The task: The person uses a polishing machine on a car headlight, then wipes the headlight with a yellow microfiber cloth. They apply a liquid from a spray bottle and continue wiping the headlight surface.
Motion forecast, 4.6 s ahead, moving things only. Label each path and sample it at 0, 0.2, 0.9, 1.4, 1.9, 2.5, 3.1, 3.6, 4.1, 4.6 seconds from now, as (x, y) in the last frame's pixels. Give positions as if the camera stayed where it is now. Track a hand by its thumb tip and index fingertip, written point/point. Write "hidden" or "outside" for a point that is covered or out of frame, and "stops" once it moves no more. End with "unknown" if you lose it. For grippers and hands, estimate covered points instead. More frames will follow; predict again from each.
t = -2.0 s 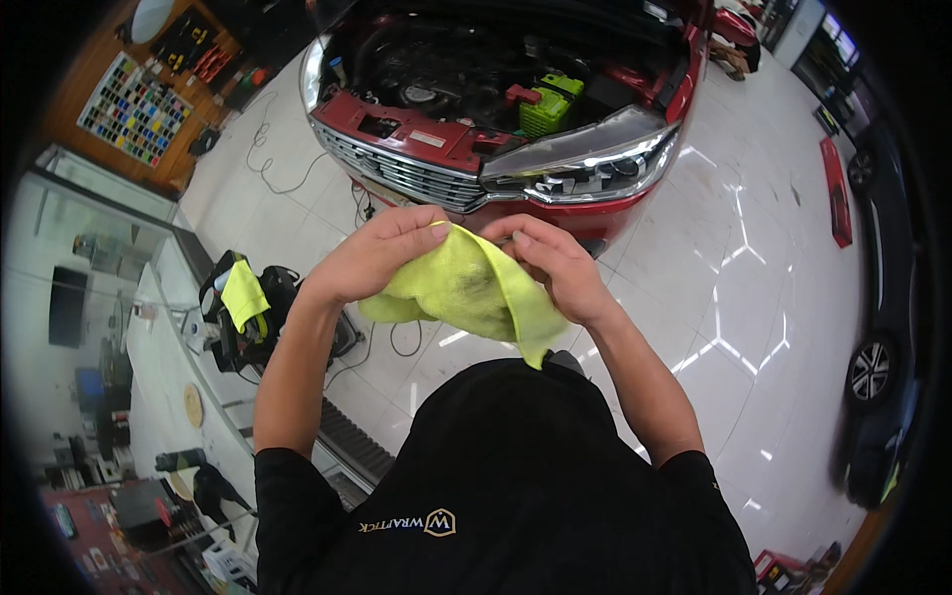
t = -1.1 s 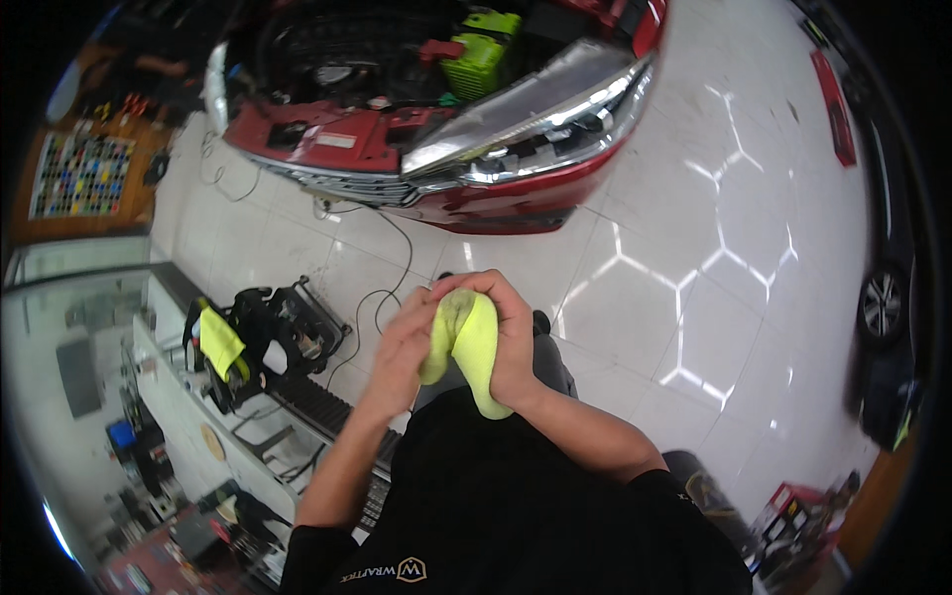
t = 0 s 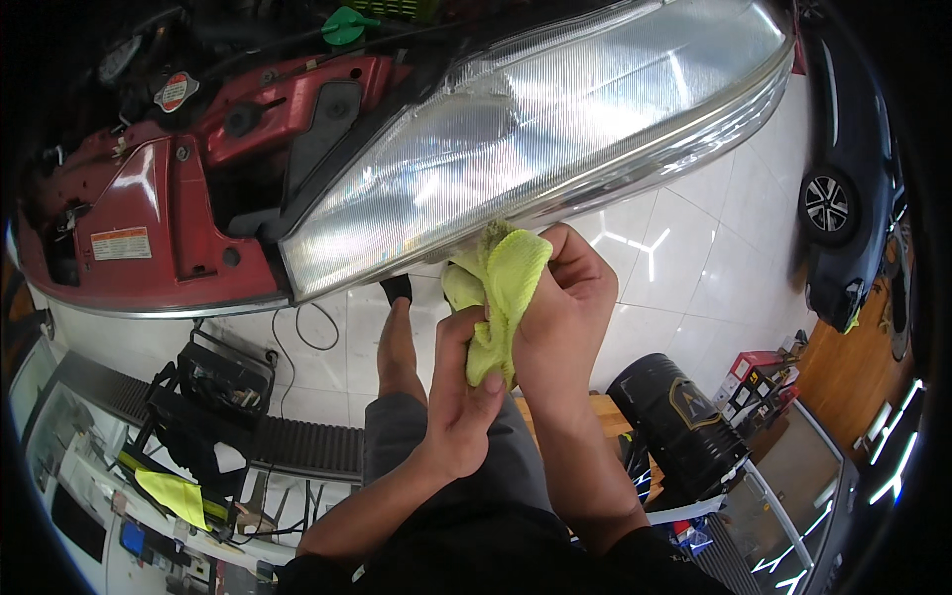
stained yellow microfiber cloth: (495, 297) (510, 290) (501, 300) (525, 289) (512, 274) (514, 279) (459, 360) (428, 351) (432, 358) (428, 359)
left hand: (503, 375)/(489, 308) (518, 373)/(502, 305) (520, 401)/(516, 346) (484, 397)/(484, 341) (446, 410)/(447, 351) (436, 396)/(431, 343) (442, 358)/(443, 370) (398, 366)/(412, 371) (405, 373)/(421, 375) (397, 375)/(417, 368)
right hand: (514, 240)/(519, 275) (533, 233)/(535, 271) (536, 244)/(540, 273) (550, 235)/(547, 272) (555, 226)/(540, 263) (549, 223)/(538, 252) (500, 353)/(495, 322) (521, 221)/(480, 290) (526, 219)/(481, 293) (528, 218)/(490, 296)

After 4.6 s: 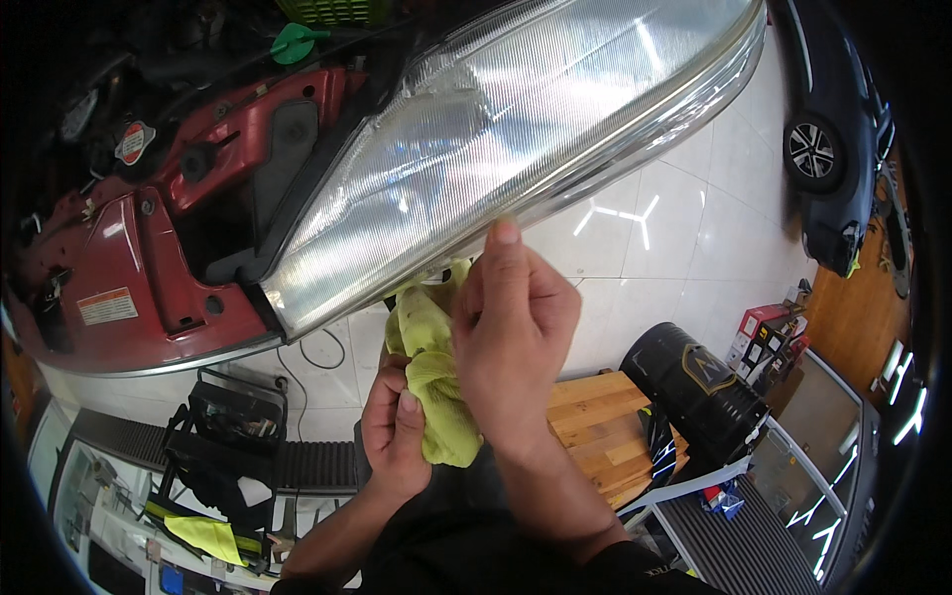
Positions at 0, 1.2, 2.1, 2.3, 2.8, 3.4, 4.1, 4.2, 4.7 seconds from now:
stained yellow microfiber cloth: (433, 372) (449, 371) (489, 360) (528, 344) (611, 328) (576, 244) (513, 239) (551, 226) (329, 404)
left hand: (404, 393)/(424, 382) (416, 395)/(429, 387) (483, 401)/(475, 381) (523, 380)/(508, 361) (637, 367)/(604, 282) (552, 304)/(526, 261) (355, 449)/(349, 408) (317, 469)/(311, 432) (307, 506)/(273, 488)
right hand: (515, 215)/(486, 303) (548, 188)/(521, 283) (550, 391)/(546, 348) (601, 347)/(584, 313) (650, 309)/(602, 268) (624, 197)/(605, 210) (624, 143)/(595, 178) (680, 103)/(651, 134) (305, 414)/(305, 402)

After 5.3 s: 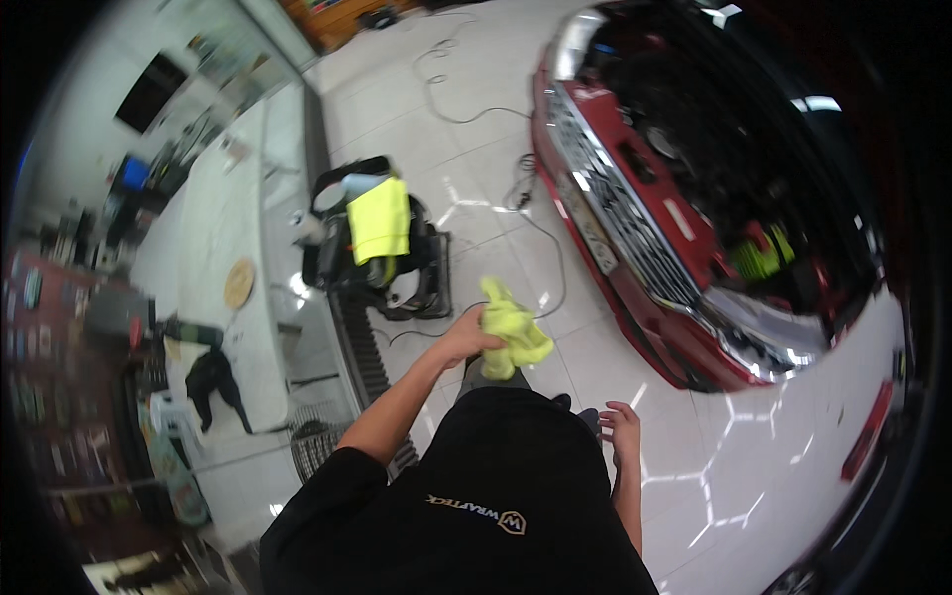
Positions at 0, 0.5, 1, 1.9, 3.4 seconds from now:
stained yellow microfiber cloth: (510, 330) (288, 266) (273, 306) (333, 255) (376, 252)
slim polishing machine with small pad: (382, 272) (382, 272) (367, 258) (330, 225) (523, 371)
left hand: (504, 338)/(499, 313) (304, 287)/(295, 277) (253, 312)/(251, 303) (341, 262)/(334, 253) (382, 195)/(386, 200)
right hand: (609, 410)/(606, 400) (409, 287)/(417, 281) (358, 264)/(366, 263) (351, 219)/(360, 234) (550, 365)/(539, 360)

